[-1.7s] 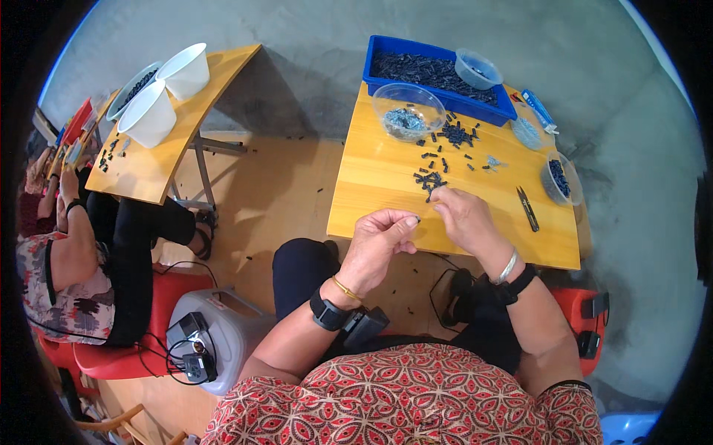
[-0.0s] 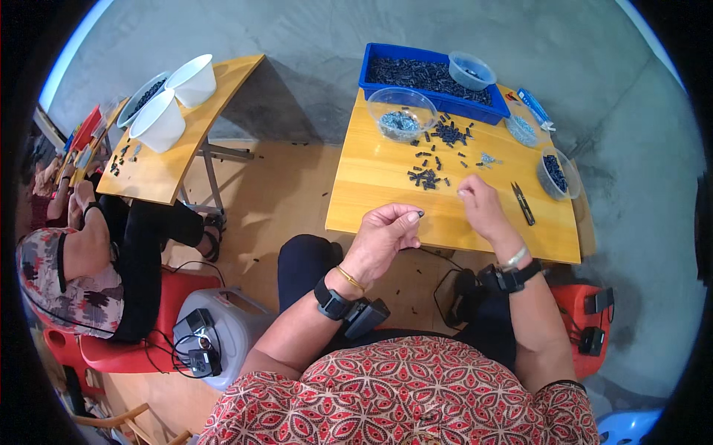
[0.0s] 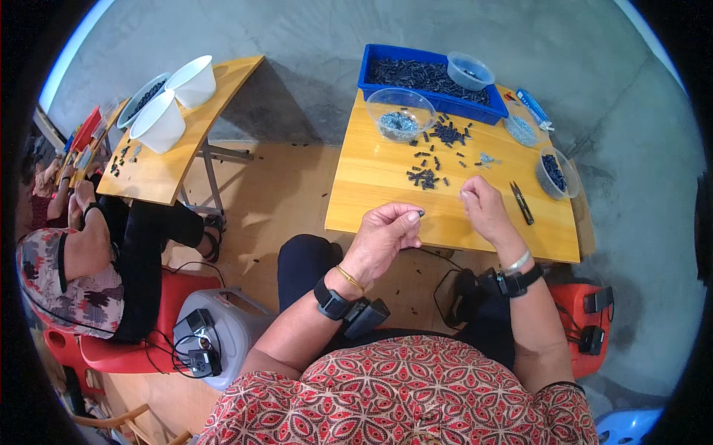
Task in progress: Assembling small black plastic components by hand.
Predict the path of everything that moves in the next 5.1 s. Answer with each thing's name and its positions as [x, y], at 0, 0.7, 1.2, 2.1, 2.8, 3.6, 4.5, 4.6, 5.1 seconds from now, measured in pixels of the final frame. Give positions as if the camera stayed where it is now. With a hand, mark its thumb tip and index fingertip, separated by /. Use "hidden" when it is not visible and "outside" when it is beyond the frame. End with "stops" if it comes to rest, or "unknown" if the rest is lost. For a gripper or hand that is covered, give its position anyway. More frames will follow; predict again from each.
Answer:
small black plastic housing: [421, 212] [490, 275] [488, 280] [470, 255] hidden hidden hidden hidden hidden
small black plastic sleeve: hidden [508, 284] [498, 287] [476, 255] hidden hidden hidden hidden hidden
left hand: [414, 214]/[421, 213] [480, 276]/[490, 269] [481, 281]/[488, 276] [464, 253]/[467, 250] [458, 229]/[461, 223] [456, 230]/[458, 227] [449, 232]/[446, 236] [449, 230]/[446, 235] [453, 227]/[450, 226]
right hand: [460, 196]/[461, 193] [529, 279]/[520, 276] [512, 284]/[510, 283] [478, 261]/[479, 258] [464, 231]/[466, 230] [463, 236]/[466, 230] [457, 201]/[454, 204] [456, 201]/[453, 204] [467, 199]/[464, 199]

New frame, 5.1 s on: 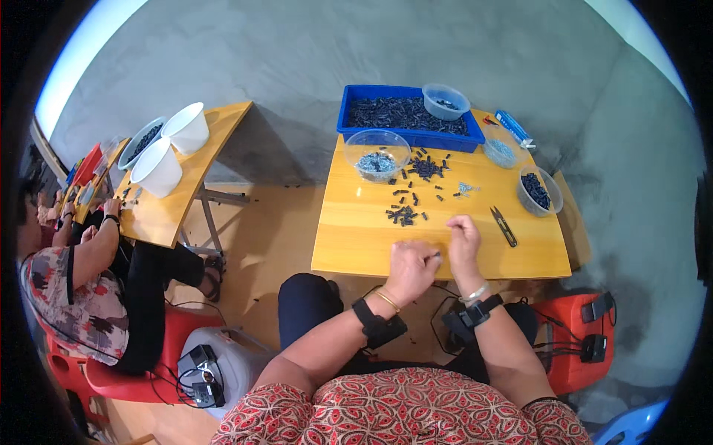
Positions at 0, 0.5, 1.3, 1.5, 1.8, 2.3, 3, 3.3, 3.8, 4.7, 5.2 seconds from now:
small black plastic housing: hidden hidden hidden hidden hidden hidden hidden hidden hidden [422, 180] [466, 217]
left hand: [435, 257]/[432, 256] [445, 248]/[454, 254] [454, 270]/[458, 270] [457, 268]/[459, 269] [437, 271]/[440, 277] [450, 254]/[452, 258] [446, 259]/[453, 258] [449, 260]/[456, 259] [450, 262]/[456, 261] [452, 260]/[458, 259] [443, 245]/[450, 241]
right hand: [449, 228]/[445, 228] [460, 258]/[462, 248] [488, 267]/[482, 257] [480, 268]/[478, 259] [517, 232]/[517, 226] [474, 211]/[474, 208] [451, 164]/[445, 157] [444, 175]/[441, 169] [432, 179]/[426, 173] [428, 179]/[430, 175] [470, 218]/[467, 211]

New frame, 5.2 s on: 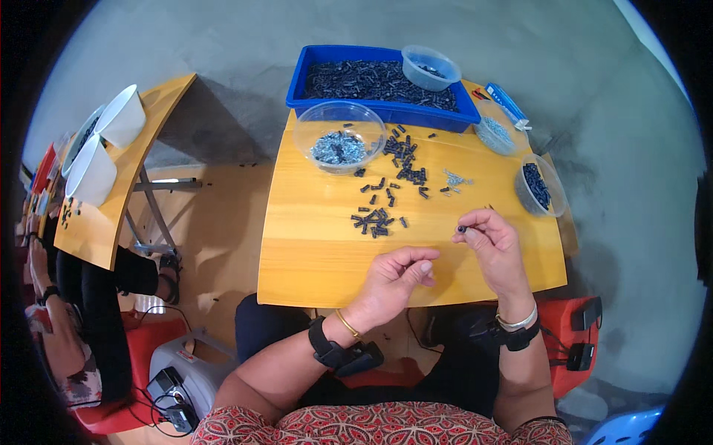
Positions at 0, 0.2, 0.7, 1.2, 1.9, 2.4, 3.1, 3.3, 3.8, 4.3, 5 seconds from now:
small black plastic housing: [461, 229] [456, 233] [431, 247] [415, 236] [428, 257] [428, 254] [447, 313] [455, 342] [465, 355] [469, 358] [459, 343]
tiny silver-blue metal insert: hidden hidden hidden hidden hidden hidden [493, 309] [503, 335] [481, 360] [475, 363] [463, 343]
left hand: [429, 266]/[438, 258] [428, 262]/[436, 255] [425, 257]/[432, 249] [405, 240]/[421, 234] [420, 262]/[432, 258] [419, 260]/[431, 255] [433, 318]/[452, 308] [440, 347]/[461, 336] [452, 365]/[464, 347] [458, 364]/[468, 355] [449, 349]/[460, 342]
right hand: [466, 231]/[463, 221] [462, 238]/[460, 227] [439, 253]/[441, 244] [458, 242]/[457, 241] [464, 202]/[465, 200] [455, 196]/[457, 195] [500, 312]/[496, 304] [508, 341]/[508, 332] [490, 362]/[494, 355] [480, 364]/[488, 362] [471, 344]/[475, 342]

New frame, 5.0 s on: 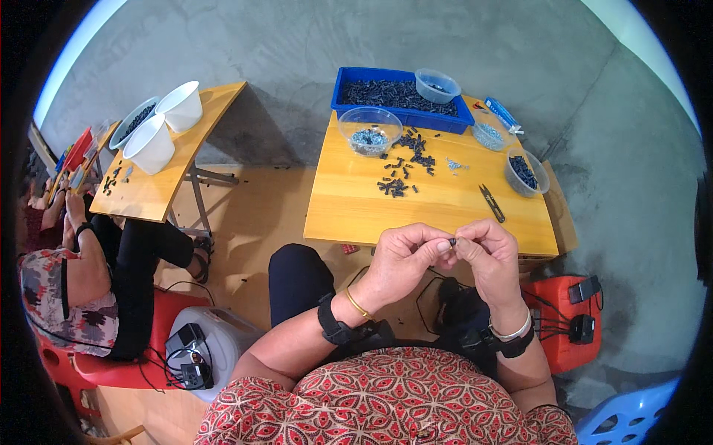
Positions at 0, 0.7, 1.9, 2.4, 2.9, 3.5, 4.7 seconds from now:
small black plastic housing: [452, 241] [437, 234] [397, 219] [426, 229] [452, 255] [449, 256] [441, 252]
tiny silver-blue metal insert: [455, 240] [438, 233] [398, 218] [429, 227] [455, 254] hidden hidden
small black plastic sleeve: hidden hidden hidden [465, 233] [469, 258] [459, 258] [446, 251]
left hand: [445, 244]/[453, 243] [430, 236]/[438, 236] [392, 221]/[398, 221] [417, 231]/[428, 225] [441, 257]/[451, 249] [439, 257]/[448, 253] [433, 246]/[440, 246]
right hand: [460, 241]/[463, 239] [450, 250]/[442, 220] [431, 194]/[433, 190] [478, 231]/[473, 228] [488, 257]/[482, 249] [476, 258]/[473, 248] [448, 258]/[451, 251]

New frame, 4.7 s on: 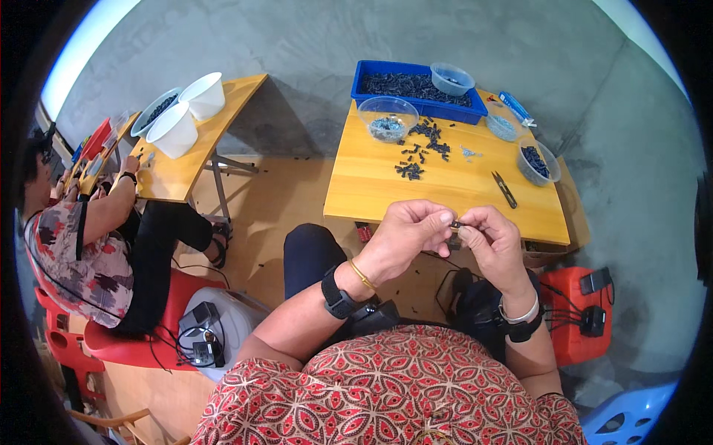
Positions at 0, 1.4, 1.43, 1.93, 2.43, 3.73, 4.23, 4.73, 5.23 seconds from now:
small black plastic housing: [453, 224] hidden hidden hidden hidden [476, 197] hidden hidden hidden
small black plastic sleeve: [459, 225] hidden hidden hidden hidden [483, 195] hidden hidden hidden
left hand: [446, 218]/[453, 219] [445, 219]/[444, 220] [445, 219]/[444, 220] [444, 222]/[442, 223] [442, 219]/[440, 222] [468, 200]/[471, 203] [455, 212]/[457, 215] [446, 208]/[449, 213] [441, 204]/[447, 207]
right hand: [460, 231]/[463, 224] [455, 189]/[448, 188] [455, 189]/[448, 188] [453, 193]/[448, 193] [447, 196]/[448, 199] [489, 199]/[488, 191] [473, 209]/[471, 201] [548, 152]/[552, 144] [459, 148]/[457, 145]

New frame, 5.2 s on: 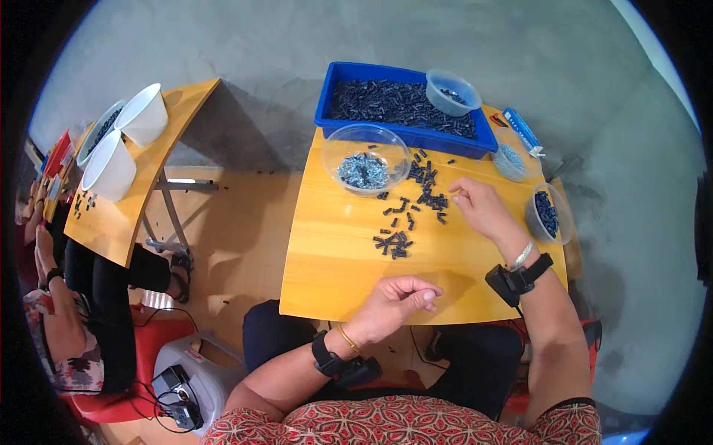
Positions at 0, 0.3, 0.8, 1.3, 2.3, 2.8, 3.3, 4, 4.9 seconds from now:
left hand: [432, 295]/[438, 295] [429, 300]/[438, 299] [431, 297]/[440, 297] [433, 296]/[441, 297] [431, 295]/[441, 293] [420, 287]/[428, 286] [422, 290]/[430, 286] [418, 279]/[426, 277] [423, 285]/[432, 280]
right hand: [458, 198]/[456, 194] [447, 190]/[446, 187] [435, 202]/[438, 202] [433, 202]/[438, 203] [454, 206]/[456, 209] [445, 277]/[445, 268] [473, 220]/[476, 217] [479, 249]/[480, 240] [456, 260]/[455, 256]

